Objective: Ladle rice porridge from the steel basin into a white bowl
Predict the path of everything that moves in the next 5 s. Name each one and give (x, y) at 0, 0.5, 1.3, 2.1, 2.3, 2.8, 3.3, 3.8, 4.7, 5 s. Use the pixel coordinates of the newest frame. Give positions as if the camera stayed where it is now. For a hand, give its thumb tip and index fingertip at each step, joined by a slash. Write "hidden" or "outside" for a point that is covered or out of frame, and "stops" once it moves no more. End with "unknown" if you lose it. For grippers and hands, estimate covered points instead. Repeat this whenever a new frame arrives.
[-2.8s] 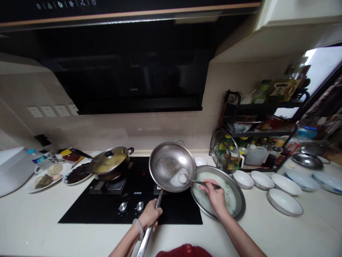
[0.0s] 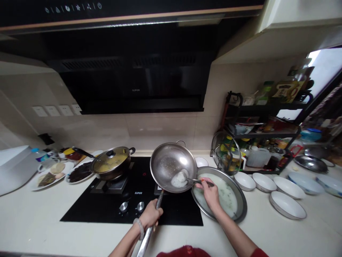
steel ladle with dark handle: (196, 181) (199, 182) (210, 181) (225, 191) (226, 191) (218, 182) (195, 182) (199, 182) (203, 182) (222, 184)
right hand: (202, 180)/(201, 180) (207, 180)/(206, 180) (219, 181)/(221, 182) (230, 198)/(228, 195) (231, 198)/(229, 194) (227, 183)/(227, 183) (201, 182)/(199, 181) (207, 180)/(208, 181) (213, 181)/(214, 183) (231, 185)/(232, 186)

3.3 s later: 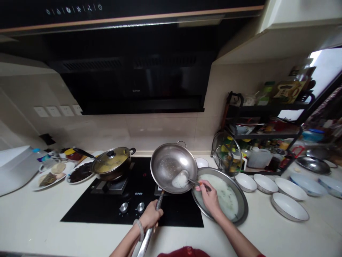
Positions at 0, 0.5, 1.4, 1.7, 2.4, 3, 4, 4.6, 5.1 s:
steel ladle with dark handle: (196, 183) (199, 183) (204, 183) (222, 185) (230, 190) (198, 179) (201, 183) stops
right hand: (201, 183)/(199, 182) (208, 181)/(208, 182) (214, 182)/(215, 183) (232, 186)/(233, 186) (238, 193)/(238, 192) (201, 182)/(199, 181) (209, 182)/(209, 182) (207, 184)/(205, 184) (208, 182)/(208, 182)

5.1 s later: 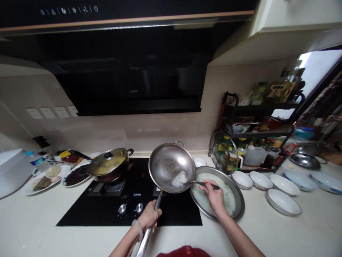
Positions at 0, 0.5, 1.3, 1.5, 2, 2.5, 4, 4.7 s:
steel ladle with dark handle: (199, 183) (210, 184) (224, 194) (217, 186) (195, 181) (197, 182) (214, 189) (194, 184)
right hand: (206, 181)/(206, 181) (220, 184)/(221, 185) (228, 205)/(227, 201) (225, 192)/(222, 189) (198, 184)/(195, 183) (204, 181)/(203, 182) (222, 199)/(216, 194) (199, 190)/(194, 187)

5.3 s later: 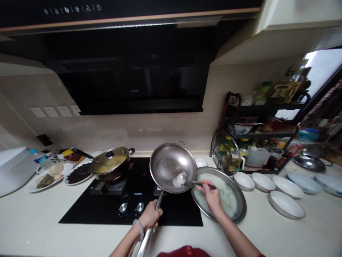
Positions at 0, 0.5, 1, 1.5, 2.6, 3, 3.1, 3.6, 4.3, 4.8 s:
steel ladle with dark handle: (196, 183) (199, 183) (206, 183) (228, 194) (194, 184) (198, 184) (198, 185) (202, 183) (227, 193) (202, 183)
right hand: (204, 182)/(202, 182) (208, 181)/(208, 182) (217, 183)/(218, 184) (235, 197)/(234, 195) (200, 184)/(199, 184) (206, 183)/(206, 184) (206, 183)/(207, 184) (212, 183)/(213, 184) (232, 199)/(232, 196) (208, 187)/(206, 185)

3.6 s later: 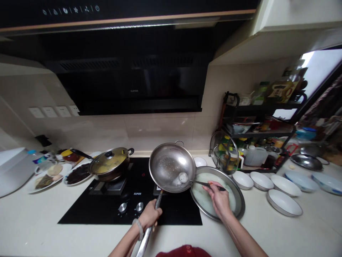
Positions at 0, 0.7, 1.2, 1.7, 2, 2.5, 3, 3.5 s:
steel ladle with dark handle: (201, 183) (226, 192) (201, 182) (196, 181) (193, 187) (196, 186) (204, 180) (199, 173)
left hand: (160, 211)/(160, 207) (161, 211)/(160, 207) (161, 215)/(160, 210) (161, 218)/(159, 213) (162, 218)/(159, 213) (160, 219)/(158, 214) (160, 213)/(158, 210) (159, 204)/(156, 205)
right hand: (211, 182)/(212, 183) (231, 197)/(230, 194) (207, 186)/(204, 185) (200, 185)/(197, 184) (199, 188)/(198, 188) (204, 184)/(205, 185) (212, 179)/(214, 181) (208, 172)/(210, 174)

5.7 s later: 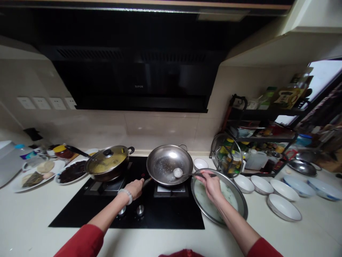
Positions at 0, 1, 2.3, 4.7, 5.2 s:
steel ladle with dark handle: (193, 174) (213, 178) (230, 206) (250, 199) (254, 203)
small white bowl: (200, 164) (200, 164) (200, 164) (216, 170) (236, 231)
right hand: (202, 172)/(203, 172) (226, 179)/(229, 180) (248, 239)/(237, 226) (267, 212)/(258, 209) (270, 211)/(262, 210)

